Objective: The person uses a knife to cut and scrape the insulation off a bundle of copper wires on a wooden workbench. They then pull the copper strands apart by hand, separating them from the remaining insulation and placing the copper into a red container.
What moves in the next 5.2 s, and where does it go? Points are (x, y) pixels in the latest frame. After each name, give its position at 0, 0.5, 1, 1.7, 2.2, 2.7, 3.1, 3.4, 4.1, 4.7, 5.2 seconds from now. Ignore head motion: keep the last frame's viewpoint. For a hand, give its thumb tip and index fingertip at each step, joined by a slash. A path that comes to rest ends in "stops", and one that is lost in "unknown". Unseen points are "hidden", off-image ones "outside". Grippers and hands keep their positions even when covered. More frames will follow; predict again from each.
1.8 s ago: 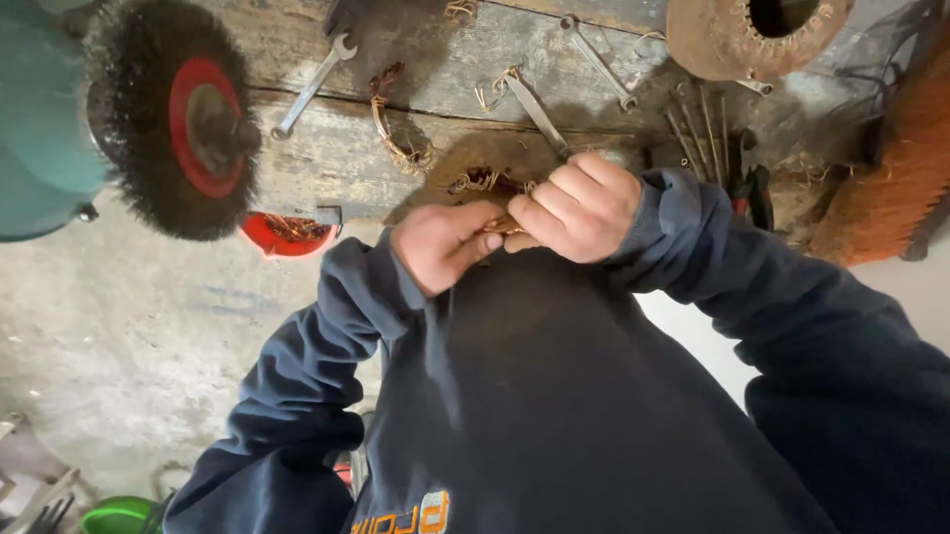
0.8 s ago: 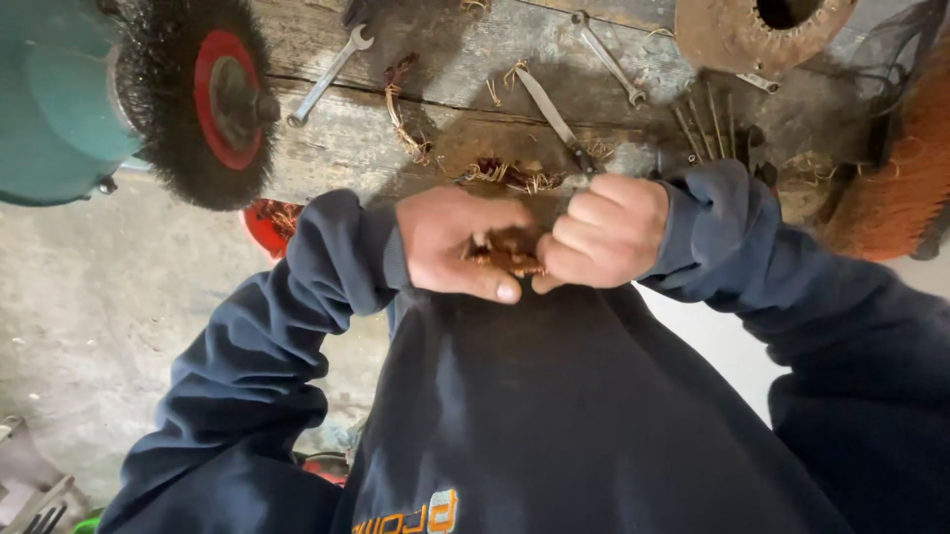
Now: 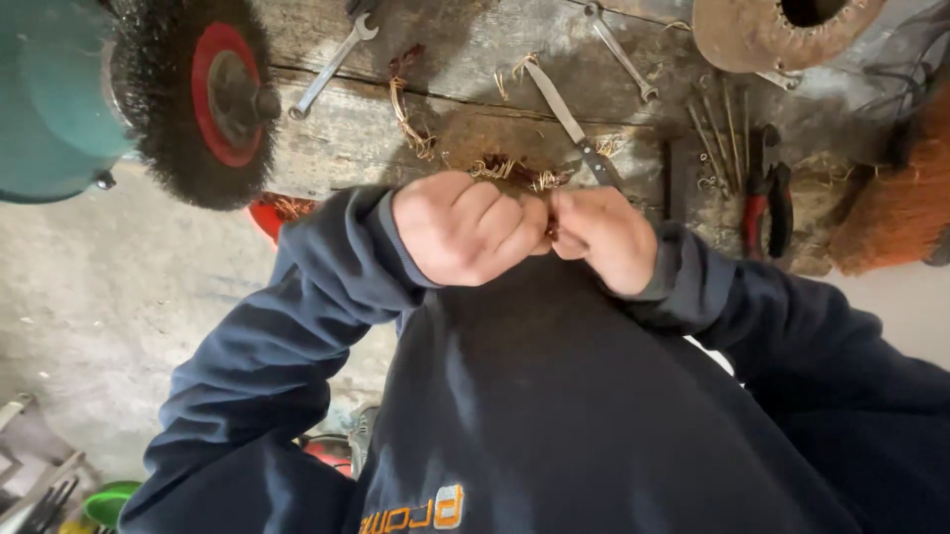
bare copper wire bundle: (549, 231) (507, 287) (519, 233) (487, 230) (487, 233) (487, 231) (391, 237) (325, 250) hidden hidden hidden
dark copper wire bundle tied with string: (515, 171) (515, 171) (515, 171) (515, 171) (515, 171) (515, 171) (515, 171) (515, 171) (515, 171) (504, 136) (521, 137)
left hand: (534, 219)/(525, 193) (503, 331)/(496, 291) (491, 230)/(491, 219) (485, 258)/(490, 230) (478, 242)/(465, 221) (417, 212)/(418, 201) (395, 258)/(385, 247) (334, 264)/(335, 263) (338, 217)/(335, 210) (446, 165)/(443, 133) (477, 153)/(477, 112)
right hand: (545, 244)/(558, 251) (522, 305)/(556, 261) (513, 244)/(545, 224) (469, 283)/(463, 211) (482, 235)/(512, 227) (511, 183)/(502, 234) (504, 205)/(490, 203) (517, 217)/(508, 206) (525, 199)/(516, 189) (530, 162)/(539, 138) (542, 168)/(553, 138)

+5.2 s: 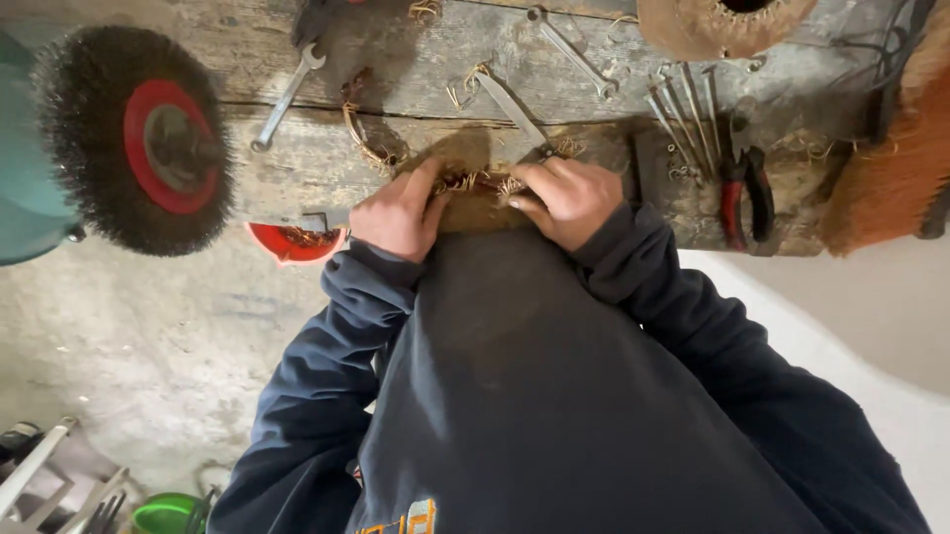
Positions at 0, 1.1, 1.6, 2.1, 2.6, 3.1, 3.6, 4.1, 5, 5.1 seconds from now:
dark copper wire bundle tied with string: (478, 182) (475, 209) (481, 201) (481, 222) (458, 200) (460, 227) (468, 231) (460, 205) (419, 225) (420, 223)
cream insulation sleeve with blue lead: hidden hidden hidden hidden hidden hidden (483, 215) (504, 222) (561, 269) (579, 270)
tuft of tan binding string: hidden hidden hidden hidden (478, 171) (551, 86) (539, 100) stops
left hand: (443, 195)/(435, 157) (470, 207)/(461, 197) (493, 218)/(466, 178) (480, 211)/(482, 187) (491, 209)/(491, 181) (485, 230)/(504, 210) (477, 242)/(513, 225) (465, 211)/(497, 212) (415, 198)/(447, 225) (397, 189)/(436, 212)
right hand: (509, 203)/(514, 173) (474, 232)/(474, 187) (499, 188)/(493, 181) (502, 169)/(498, 165) (496, 154)/(497, 152) (569, 59)/(553, 44) (527, 180)/(511, 153) (536, 213)/(530, 200) (622, 277)/(606, 290) (658, 279)/(635, 292)

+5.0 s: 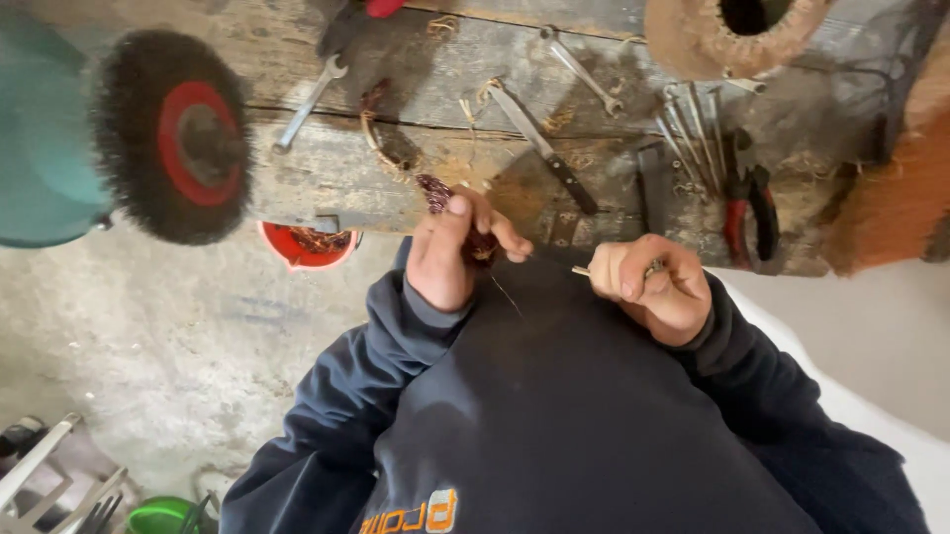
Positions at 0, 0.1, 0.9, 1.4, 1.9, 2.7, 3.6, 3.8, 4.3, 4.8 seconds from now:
dark copper wire bundle tied with string: (459, 220) (457, 219) (524, 247) (540, 297) (520, 349) (537, 297) (521, 286) (520, 296) (519, 327) (475, 315)
cream insulation sleeve with blue lead: (589, 271) (607, 272) (602, 273) (606, 306) (609, 335) (578, 209) (627, 245) (627, 260) (659, 269) (707, 238)
left hand: (452, 198)/(480, 226) (436, 189)/(470, 213) (580, 297)/(570, 261) (575, 321)/(540, 323) (563, 353)/(517, 347) (562, 314)/(565, 311) (559, 299)/(533, 306) (565, 308)/(521, 314) (565, 328)/(525, 329) (523, 321)/(492, 308)
right hand: (650, 281)/(633, 294) (686, 283)/(663, 297) (688, 310)/(665, 293) (570, 328)/(584, 306) (607, 335)/(634, 319) (577, 302)/(561, 260) (600, 270)/(587, 261) (628, 259)/(591, 270) (668, 252)/(639, 274) (718, 230)/(688, 238)

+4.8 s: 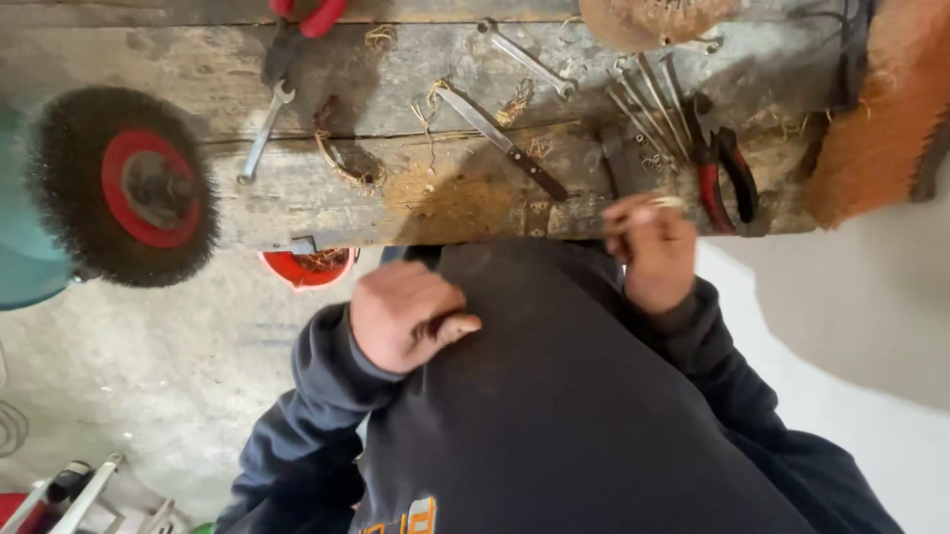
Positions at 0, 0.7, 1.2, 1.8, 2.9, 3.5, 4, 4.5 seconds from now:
dark copper wire bundle tied with string: (430, 323) (456, 263) (408, 216) (445, 242) (443, 237) (452, 232) (445, 224) (437, 216)
cream insulation sleeve with blue lead: (662, 203) (514, 87) stops
left hand: (480, 322)/(447, 313) (462, 285)/(496, 268) (417, 217)/(442, 189) (468, 229)/(478, 178) (475, 236)/(448, 220) (466, 210)/(442, 206) (464, 196)/(436, 198) (448, 195)/(434, 198)
right hand: (668, 194)/(642, 207) (501, 230)/(488, 191) (451, 259)/(444, 239) (471, 277)/(475, 265) (504, 228)/(467, 222) (479, 255)/(482, 257) (484, 245)/(473, 235) (500, 251)/(516, 255)

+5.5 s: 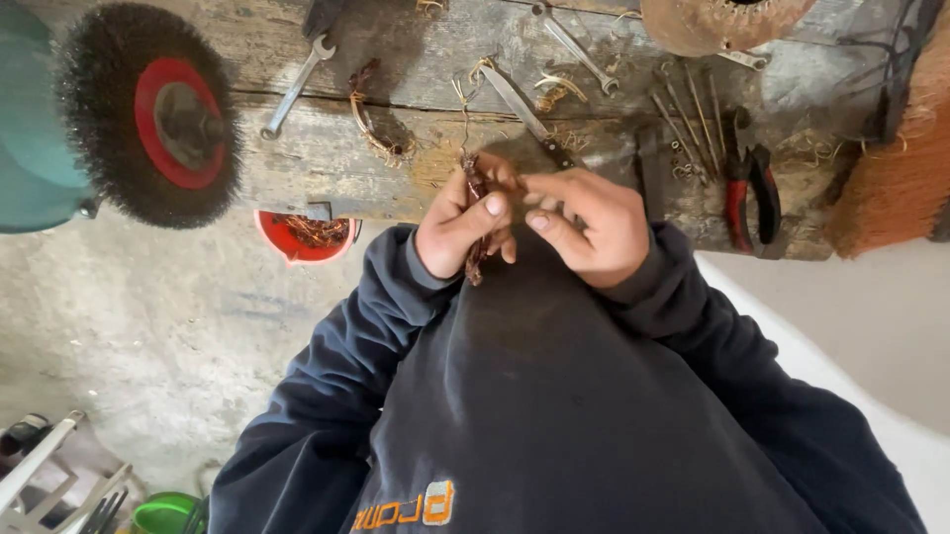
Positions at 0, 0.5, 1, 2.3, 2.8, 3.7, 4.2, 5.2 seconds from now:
dark copper wire bundle tied with string: (477, 217) (452, 233) (328, 305) hidden hidden hidden hidden hidden
curved copper wire bundle with cream sleeving: (362, 117) (362, 117) (362, 117) (362, 117) (386, 164) (432, 226) (456, 232) (483, 194)
left hand: (498, 197)/(506, 182) (477, 222)/(471, 188) (322, 292)/(320, 296) (330, 147)/(294, 152) (379, 181)/(362, 169) (446, 247)/(447, 228) (439, 248)/(451, 255) (463, 214)/(471, 205)
right hand: (531, 213)/(528, 175) (513, 205)/(502, 184) (430, 246)/(415, 232) (440, 238)/(432, 216) (425, 190)/(425, 165) (452, 227)/(450, 189) (481, 233)/(476, 207) (504, 202)/(501, 183)

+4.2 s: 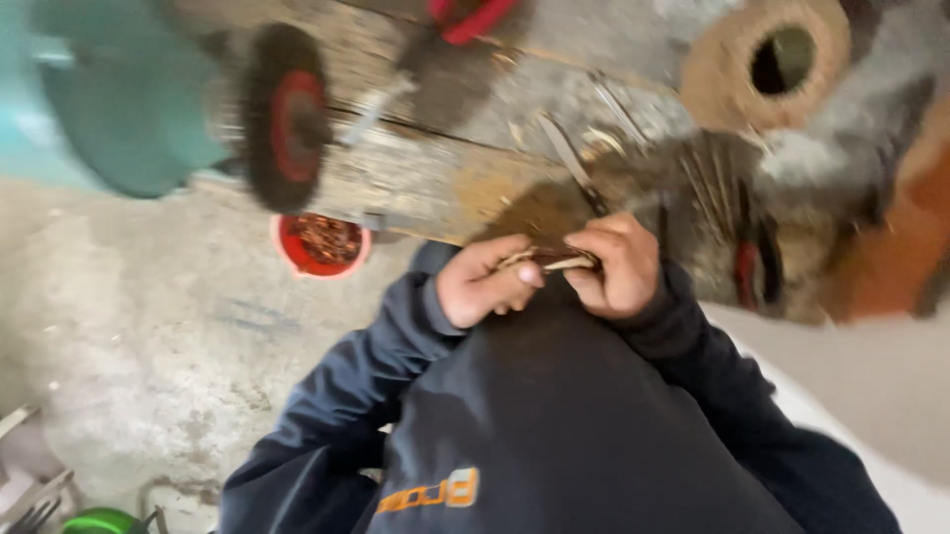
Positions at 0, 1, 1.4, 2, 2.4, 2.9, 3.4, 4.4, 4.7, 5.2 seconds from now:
curved copper wire bundle with cream sleeving: (549, 260) (560, 239) (583, 210) (648, 182) (645, 190) (659, 203) (677, 204) (633, 207) (607, 203) (629, 201)
insulation scrap tangled with string: hidden hidden (505, 214) (494, 256) (508, 298) (489, 274) (498, 215) (513, 116) stops
left hand: (534, 271)/(537, 281) (543, 248)/(550, 241) (527, 213)/(532, 218) (530, 258)/(513, 264) (537, 300)/(516, 301) (516, 276)/(476, 279) (515, 145)/(485, 101) (599, 226)/(599, 212) (591, 230)/(572, 223) (584, 239)/(589, 229)
right hand: (569, 266)/(579, 239) (588, 243)/(585, 226) (595, 227)/(586, 227) (620, 200)/(614, 190) (643, 190)/(631, 175) (664, 202)/(665, 183) (686, 203)/(677, 194) (610, 221)/(594, 204) (597, 212)/(572, 200) (605, 207)/(593, 197)

